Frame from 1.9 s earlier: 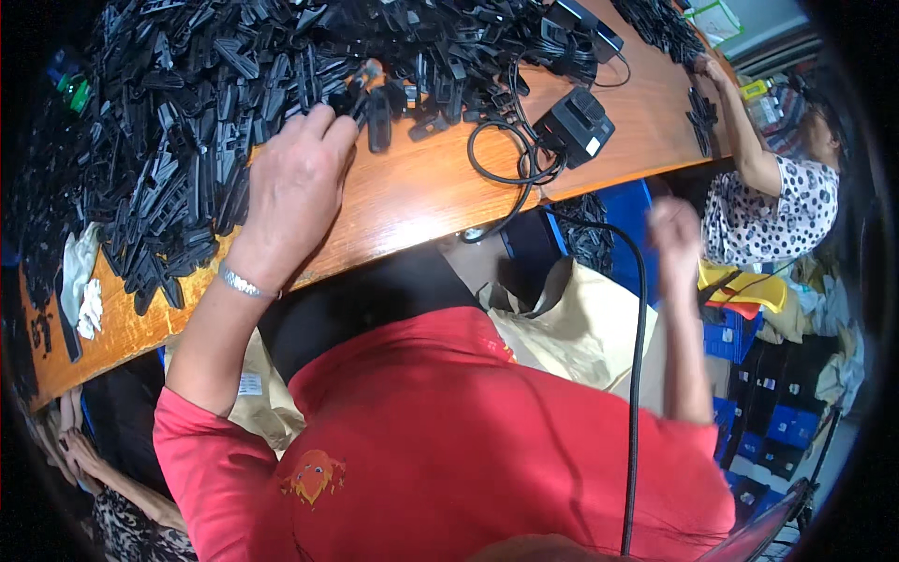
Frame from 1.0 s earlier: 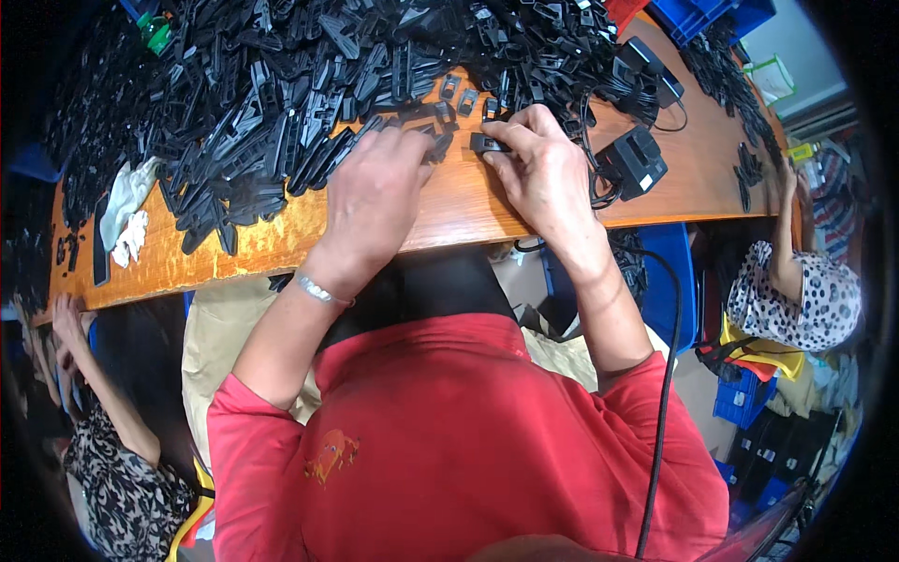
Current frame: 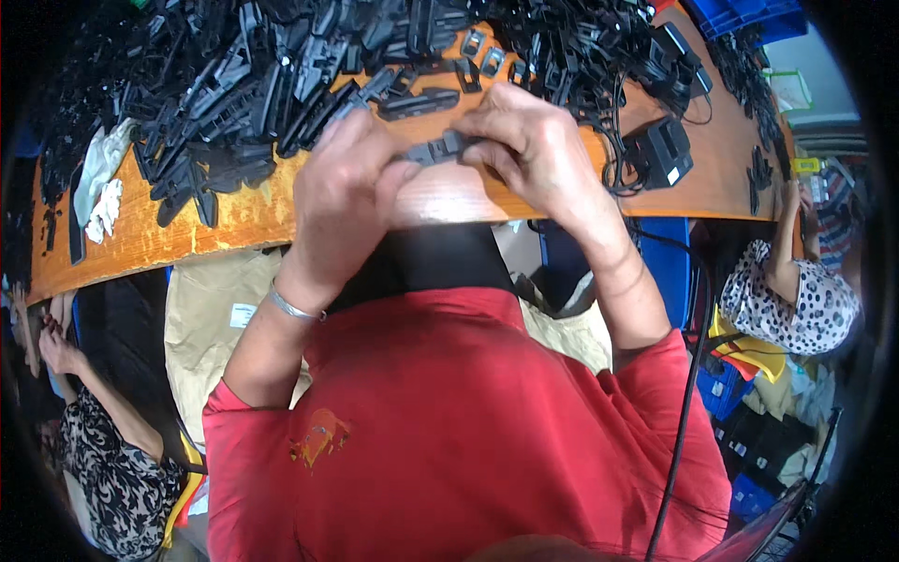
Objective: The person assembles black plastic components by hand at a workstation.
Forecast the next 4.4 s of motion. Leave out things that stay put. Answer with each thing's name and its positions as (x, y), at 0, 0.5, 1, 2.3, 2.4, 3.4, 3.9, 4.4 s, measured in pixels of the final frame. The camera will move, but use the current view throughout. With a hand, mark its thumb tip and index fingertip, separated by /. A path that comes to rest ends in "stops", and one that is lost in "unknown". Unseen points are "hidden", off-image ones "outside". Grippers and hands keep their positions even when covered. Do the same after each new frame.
long black plastic clip body: (424, 153) (247, 263) hidden hidden hidden hidden hidden hidden
small black spring clip piece: (455, 143) (259, 254) hidden hidden hidden hidden hidden hidden
long black plastic clip body: (419, 103) (419, 103) (427, 110) (422, 160) (422, 161) hidden hidden hidden
small black spring clip piece: hidden hidden (506, 116) (461, 146) (461, 147) hidden hidden hidden
long black plastic clip body: hidden hidden hidden hidden hidden (361, 81) (374, 79) (419, 137)
small black spring clip piece: hidden hidden hidden (404, 83) (404, 83) (395, 87) (431, 98) (462, 140)
left hand: (405, 161)/(397, 148) (218, 280)/(214, 244) (410, 111)/(408, 96) (407, 171)/(399, 153) (408, 171)/(399, 155) (370, 116)/(375, 78) (360, 96)/(362, 72) (397, 149)/(407, 126)
right hand: (472, 150)/(463, 126) (457, 175)/(457, 156) (494, 131)/(499, 113) (468, 165)/(465, 138) (467, 164)/(462, 138) (410, 93)/(406, 83) (426, 111)/(438, 94) (465, 156)/(479, 137)

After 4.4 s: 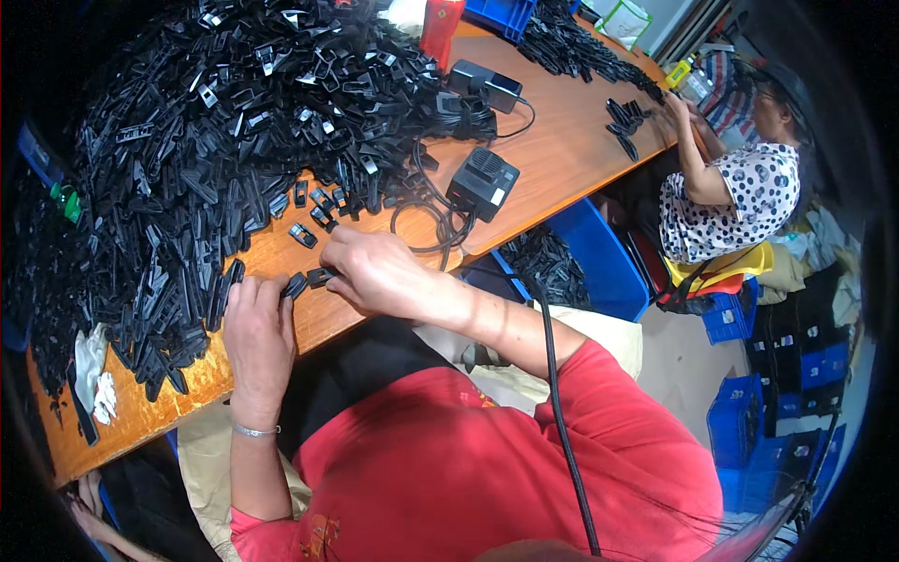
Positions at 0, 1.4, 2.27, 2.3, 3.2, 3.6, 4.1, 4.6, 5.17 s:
long black plastic clip body: (292, 287) (203, 413) hidden hidden hidden hidden hidden hidden hidden
small black spring clip piece: (320, 275) (209, 403) hidden hidden hidden hidden hidden hidden hidden
long black plastic clip body: hidden hidden (264, 292) (263, 291) (273, 311) (257, 336) hidden hidden hidden
small black spring clip piece: hidden (294, 233) (305, 268) (306, 269) (292, 290) (262, 327) hidden hidden hidden
long black plastic clip body: hidden (198, 320) (198, 320) (198, 320) (198, 320) (198, 320) (201, 321) (239, 304) (262, 310)
small black spring clip piece: hidden hidden hidden hidden hidden hidden (318, 216) (302, 260) (323, 275)
left hand: (282, 301)/(280, 283) (195, 418)/(183, 407) (272, 315)/(260, 311) (276, 317)/(264, 311) (272, 323)/(258, 314) (259, 341)/(247, 337) (219, 328)/(206, 311) (249, 311)/(239, 309) (265, 321)/(268, 288)
right hand: (332, 284)/(334, 266) (305, 279)/(303, 256) (319, 269)/(320, 258) (320, 269)/(322, 258) (303, 298)/(293, 280) (279, 332)/(267, 316) (326, 222)/(327, 209) (296, 281)/(290, 260) (324, 292)/(319, 275)

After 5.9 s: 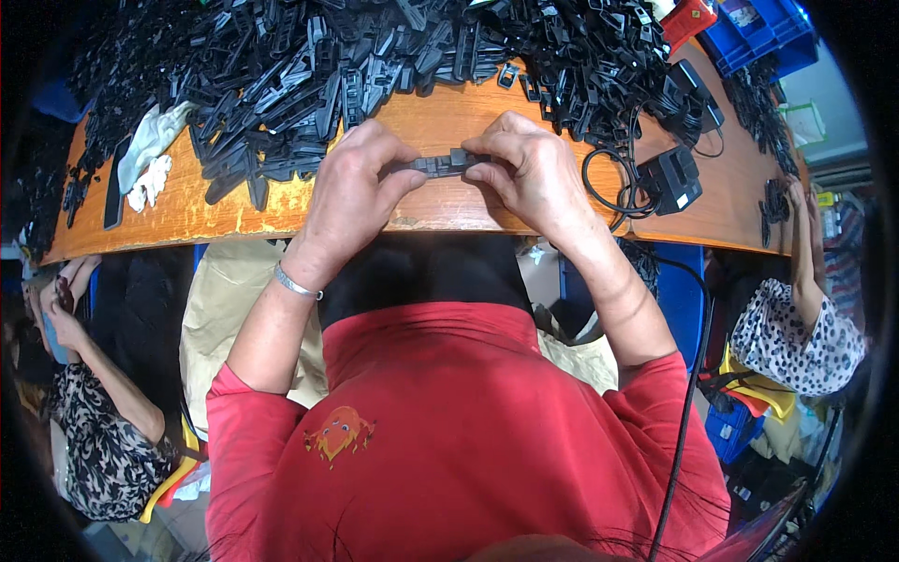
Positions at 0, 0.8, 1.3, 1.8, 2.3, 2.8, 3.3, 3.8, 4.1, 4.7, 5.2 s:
long black plastic clip body: (427, 166) (267, 311) hidden hidden hidden hidden hidden hidden hidden hidden hidden
small black spring clip piece: (465, 159) (275, 307) hidden hidden hidden hidden hidden hidden hidden hidden hidden
long black plastic clip body: hidden hidden hidden hidden hidden (382, 155) (295, 195) (331, 208) (333, 213) (343, 215) hidden
small black spring clip piece: hidden hidden (476, 137) (461, 148) (508, 156) (485, 152) (386, 207) (398, 175) (370, 200) (363, 207) hidden
left hand: (415, 177)/(408, 158) (213, 262)/(201, 235) (317, 194)/(303, 155) (346, 183)/(335, 149) (462, 126)/(457, 113) (371, 152)/(371, 141) (308, 231)/(305, 214) (317, 217)/(321, 189) (322, 225)/(315, 202) (331, 225)/(323, 212) (242, 253)/(241, 226)
right hand: (472, 173)/(470, 150) (577, 130)/(588, 94) (506, 132)/(499, 101) (470, 162)/(467, 141) (491, 173)/(494, 145) (485, 169)/(495, 154) (395, 215)/(389, 194) (405, 191)/(399, 167) (375, 216)/(373, 190) (379, 210)/(371, 191) (494, 157)/(487, 136)

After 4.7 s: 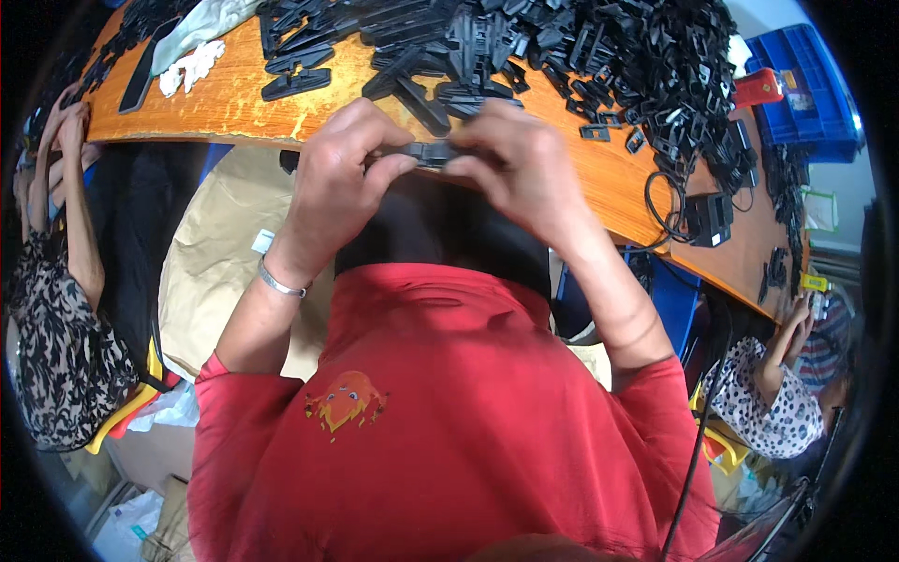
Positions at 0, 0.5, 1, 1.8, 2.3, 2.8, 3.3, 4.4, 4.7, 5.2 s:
long black plastic clip body: (421, 105) (421, 105) (412, 124) (434, 152) (428, 152) (288, 212) hidden hidden hidden hidden
small black spring clip piece: (594, 133) (591, 133) (588, 138) (476, 152) (462, 149) (298, 205) hidden hidden hidden hidden
long black plastic clip body: hidden hidden hidden (411, 81) (411, 81) (411, 81) hidden (473, 155) stops
small black spring clip piece: hidden hidden hidden hidden hidden hidden (562, 112) (560, 155) (557, 157) (510, 151)
left hand: (405, 160)/(402, 144) (292, 162)/(302, 132) (428, 140)/(414, 117) (420, 160)/(421, 131) (412, 159)/(403, 142) (277, 180)/(282, 147) (492, 122)/(491, 105) (467, 140)/(463, 123) (454, 163)/(453, 144) (462, 161)/(460, 147)
right hand: (458, 160)/(458, 139) (578, 147)/(578, 126) (577, 149)/(584, 127) (481, 171)/(487, 149) (479, 163)/(474, 137) (507, 150)/(518, 134) (558, 120)/(566, 110) (566, 166)/(564, 153) (553, 171)/(556, 151) (511, 167)/(512, 138)

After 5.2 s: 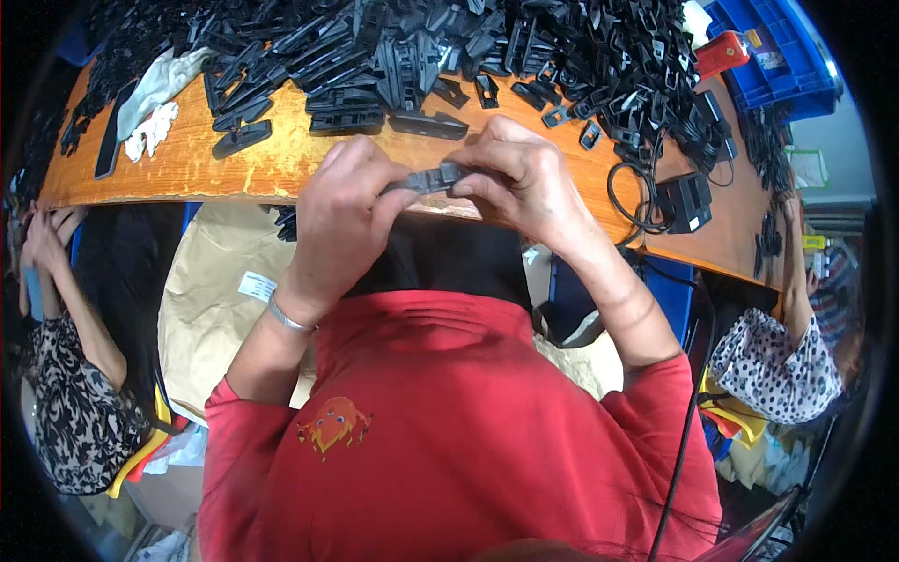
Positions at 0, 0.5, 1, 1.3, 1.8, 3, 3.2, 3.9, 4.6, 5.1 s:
long black plastic clip body: (428, 125) (428, 125) (440, 138) (448, 172) (440, 163) (274, 228) hidden hidden hidden hidden
small black spring clip piece: hidden hidden (494, 104) (509, 141) (511, 161) (290, 221) hidden hidden hidden hidden
long black plastic clip body: (347, 125) (347, 125) (347, 125) (347, 125) (347, 125) (347, 125) (347, 125) (373, 165) (378, 168) (297, 203)
small black spring clip piece: (449, 93) (449, 93) (449, 93) (449, 93) (449, 93) (449, 93) (448, 93) (472, 142) (407, 151) (315, 197)
left hand: (407, 191)/(401, 178) (233, 214)/(233, 182) (456, 150)/(439, 126) (453, 189)/(440, 160) (429, 184)/(432, 155) (270, 232)/(265, 204) (292, 172)/(292, 140) (362, 159)/(365, 153) (362, 181)/(352, 172) (271, 223)/(268, 207)
right hand: (458, 188)/(454, 158) (486, 127)/(492, 110) (493, 110)/(505, 98) (497, 158)/(499, 122) (515, 174)/(519, 163) (433, 180)/(433, 163) (446, 105)/(458, 91) (451, 153)/(448, 128) (424, 162)/(413, 139) (434, 173)/(435, 155)

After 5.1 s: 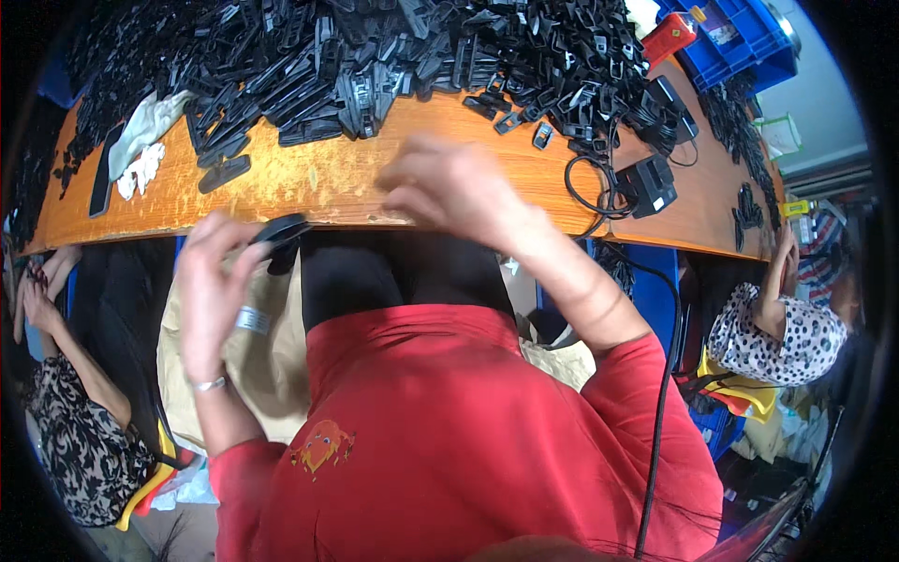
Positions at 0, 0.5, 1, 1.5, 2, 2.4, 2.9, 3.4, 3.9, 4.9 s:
long black plastic clip body: (310, 133) (308, 135) (315, 146) (348, 184) (332, 182) (244, 279) hidden hidden hidden hidden
small black spring clip piece: hidden (475, 113) (420, 158) (394, 171) (350, 175) (255, 273) hidden hidden hidden hidden
long black plastic clip body: hidden hidden hidden hidden hidden hidden (336, 116) (352, 114) (395, 186) (375, 212)
small black spring clip piece: hidden hidden hidden hidden hidden (487, 99) (495, 105) (496, 131) (443, 168) (392, 204)
left hand: (257, 251)/(253, 236) (301, 156)/(299, 133) (320, 172)/(313, 158) (337, 190)/(330, 169) (340, 194)/(329, 179) (227, 252)/(223, 232) (359, 117)/(334, 120) (361, 128)/(332, 135) (382, 198)/(373, 181) (360, 223)/(348, 211)
right hand: (399, 190)/(399, 174) (480, 121)/(482, 108) (402, 177)/(404, 147) (405, 187)/(406, 164) (363, 187)/(360, 169) (445, 176)/(441, 162) (518, 128)/(501, 114) (495, 143)/(490, 126) (452, 183)/(454, 163) (421, 212)/(410, 188)

